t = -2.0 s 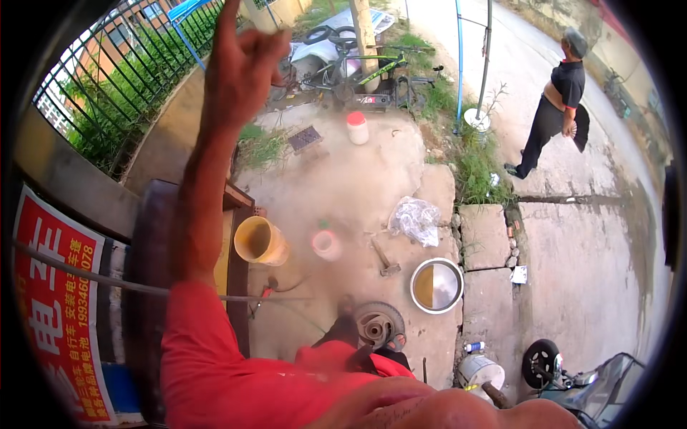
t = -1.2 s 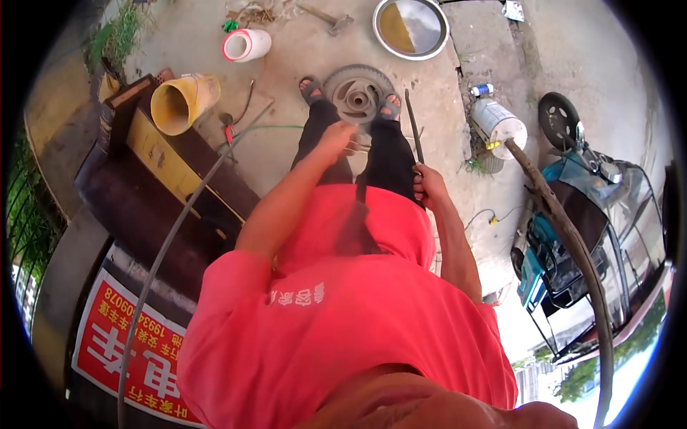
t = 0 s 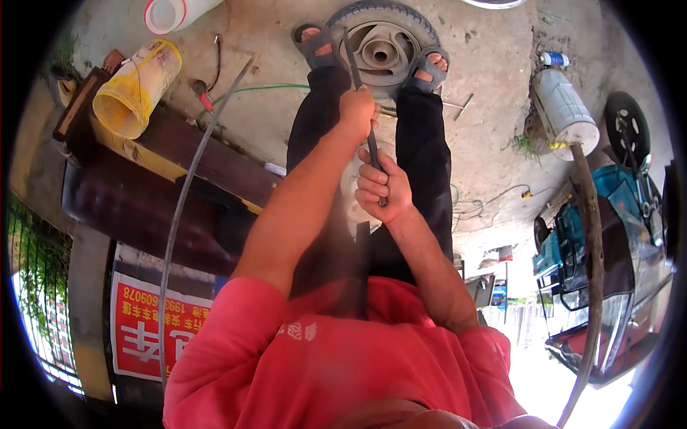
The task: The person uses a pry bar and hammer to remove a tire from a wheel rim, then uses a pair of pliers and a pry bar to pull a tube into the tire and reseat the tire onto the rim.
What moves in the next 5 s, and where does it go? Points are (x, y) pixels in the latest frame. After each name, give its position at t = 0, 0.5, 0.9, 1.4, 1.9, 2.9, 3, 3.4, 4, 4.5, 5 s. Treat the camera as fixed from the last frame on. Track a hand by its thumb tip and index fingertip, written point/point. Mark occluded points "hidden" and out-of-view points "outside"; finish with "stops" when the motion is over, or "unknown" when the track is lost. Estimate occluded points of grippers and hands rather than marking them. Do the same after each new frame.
long dark metal pry bar: (368, 123) (346, 118) (339, 127) (355, 120) (372, 114) (372, 109) (374, 106) (388, 99) (404, 80) (402, 84) (358, 114)
wooden-handled hammer: outside outside outside outside outside outside outside outside outside outside (244, 130)
left hand: (365, 88)/(369, 97) (351, 81)/(355, 94) (344, 83)/(347, 97) (355, 78)/(359, 89) (364, 80)/(369, 88) (372, 78)/(373, 88) (373, 77)/(374, 87) (340, 33)/(335, 44) outside outside (257, 155)/(252, 149)
right hand: (380, 153)/(364, 153) (351, 142)/(332, 146) (342, 146)/(324, 152) (356, 134)/(339, 143) (375, 130)/(358, 138) (383, 159)/(395, 132) (382, 155)/(390, 131) (394, 149)/(395, 146) (423, 126)/(418, 125) (406, 125)/(408, 120) (348, 119)/(350, 114)

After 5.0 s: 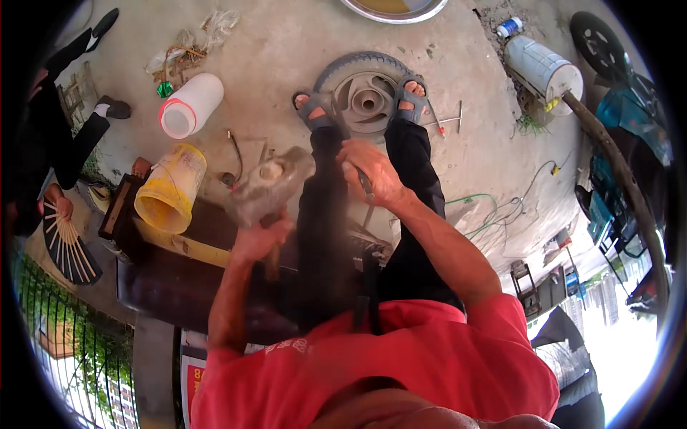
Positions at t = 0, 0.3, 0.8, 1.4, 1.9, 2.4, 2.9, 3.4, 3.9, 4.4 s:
long dark metal pry bar: (353, 159) (327, 166) (326, 162) (315, 138) (322, 154) (321, 142) (329, 143) (327, 142) (335, 161) (323, 155)
wooden-handled hammer: (272, 196) (295, 312) (303, 297) (284, 301) (298, 328) outside (263, 285) (323, 266) (291, 301) (264, 380)
left hand: (289, 215)/(284, 212) (310, 270)/(301, 254) (310, 259)/(308, 244) (298, 239)/(293, 247) (288, 266)/(288, 268) (280, 326)/(274, 325) (273, 249)/(269, 253) (315, 249)/(305, 257) (310, 261)/(309, 269) (281, 314)/(275, 311)
right hand: (348, 166)/(347, 161) (319, 162)/(321, 161) (317, 164)/(321, 164) (307, 141)/(309, 138) (313, 161)/(318, 158) (315, 146)/(317, 144) (318, 149)/(323, 147) (313, 142)/(320, 141) (323, 158)/(328, 155) (314, 160)/(317, 155)

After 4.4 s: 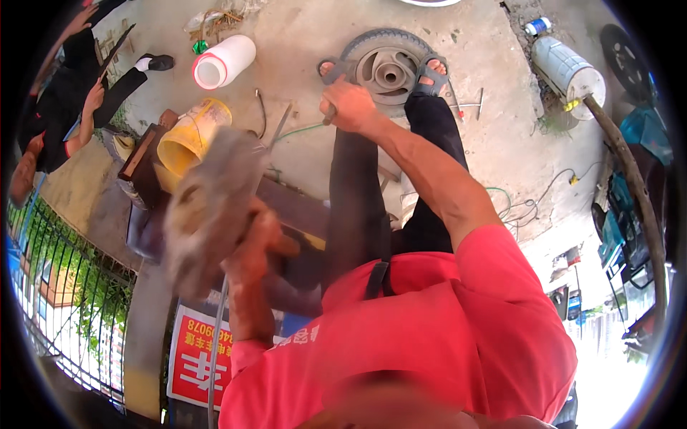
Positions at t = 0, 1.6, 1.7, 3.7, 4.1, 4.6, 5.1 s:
long dark metal pry bar: (335, 105) (328, 106) (326, 106) (379, 114) (379, 124) (399, 114) (400, 107)
wooden-handled hammer: (220, 217) (249, 243) (280, 192) (293, 51) stops
left hand: (265, 214)/(261, 212) (271, 232)/(253, 221) (285, 198)/(268, 192) (327, 72)/(318, 68) (370, 104)/(378, 107) (384, 87)/(394, 94) (383, 81)/(395, 88)
right hand: (326, 109)/(329, 105) (327, 106)/(325, 104) (325, 106)/(324, 104) (400, 156)/(400, 147) (388, 155)/(389, 145) (412, 137)/(408, 129) (414, 128)/(410, 122)

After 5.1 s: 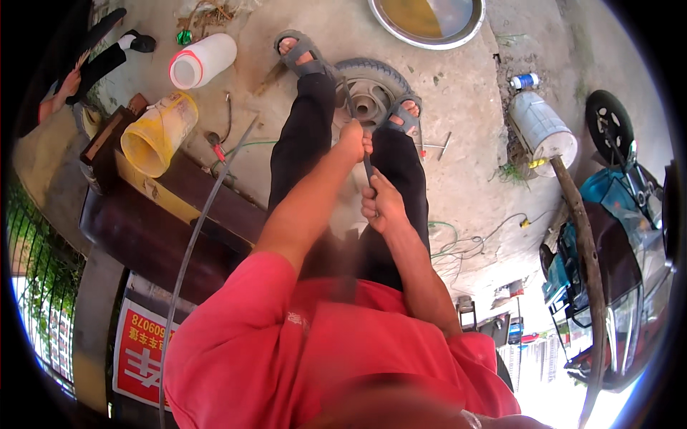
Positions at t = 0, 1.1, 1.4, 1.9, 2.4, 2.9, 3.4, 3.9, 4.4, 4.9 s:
long dark metal pry bar: (364, 153) (358, 148) (357, 150) (355, 150) (352, 145) (365, 144) (361, 137) (385, 127) (362, 144) (364, 130)
left hand: (353, 121)/(363, 132) (352, 117)/(359, 122) (350, 117)/(358, 126) (350, 117)/(357, 124) (346, 110)/(352, 119) (360, 112)/(368, 123) (358, 106)/(365, 117) (376, 100)/(385, 110) (353, 109)/(362, 120) (357, 101)/(365, 109)
right hand: (372, 181)/(370, 171) (364, 165)/(363, 157) (360, 170)/(360, 160) (358, 169)/(359, 159) (350, 163)/(355, 154) (367, 169)/(366, 157) (360, 160)/(366, 151) (391, 151)/(391, 144) (365, 168)/(369, 158) (367, 149)/(369, 141)

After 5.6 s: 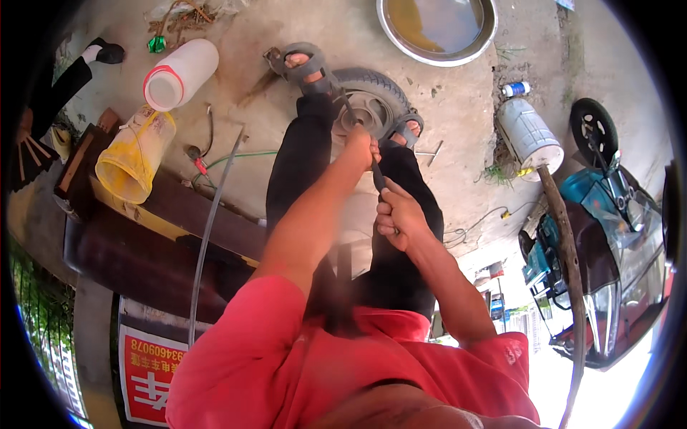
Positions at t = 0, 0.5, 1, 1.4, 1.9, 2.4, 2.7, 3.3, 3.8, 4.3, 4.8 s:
long dark metal pry bar: (374, 163) (377, 176) (388, 173) (374, 173) (407, 188) (396, 201) (387, 219) (367, 217) (353, 206) (343, 209) (368, 220)
left hand: (358, 124)/(370, 136) (365, 135)/(376, 151) (376, 132)/(388, 148) (369, 135)/(380, 152) (400, 142)/(409, 160) (388, 157)/(399, 173) (369, 175)/(382, 188) (343, 176)/(352, 184) (335, 167)/(343, 176) (331, 174)/(339, 182) (357, 189)/(365, 198)
right hand: (383, 192)/(379, 179) (387, 214)/(384, 197) (398, 209)/(396, 192) (380, 216)/(380, 200) (411, 219)/(411, 204) (405, 240)/(403, 221) (401, 259)/(395, 239) (376, 248)/(373, 227) (355, 229)/(356, 213) (343, 241)/(346, 224) (372, 251)/(374, 234)

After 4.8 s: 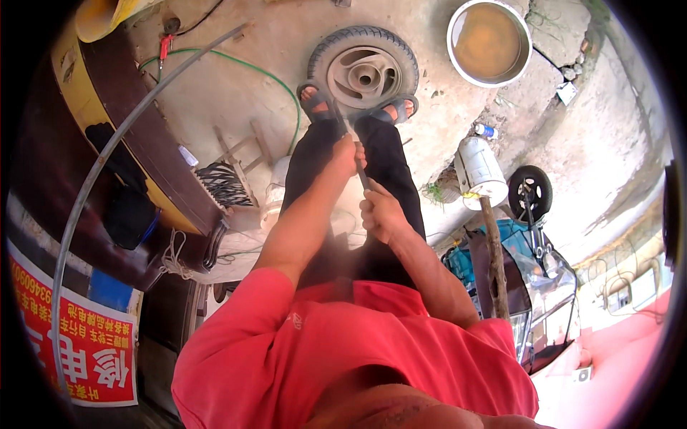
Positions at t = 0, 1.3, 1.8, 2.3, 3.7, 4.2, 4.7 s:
long dark metal pry bar: (357, 164) (422, 156) (414, 169) (383, 175) (323, 190) (301, 225) (359, 195)
left hand: (347, 133)/(357, 144) (417, 124)/(425, 138) (412, 131)/(417, 147) (376, 143)/(383, 155) (293, 209)/(294, 205) (270, 230)/(268, 223) (297, 183)/(293, 176)
right hand: (365, 194)/(364, 180) (428, 189)/(425, 175) (418, 197)/(415, 181) (393, 196)/(388, 184) (314, 216)/(315, 207) (287, 249)/(285, 246) (346, 202)/(348, 195)

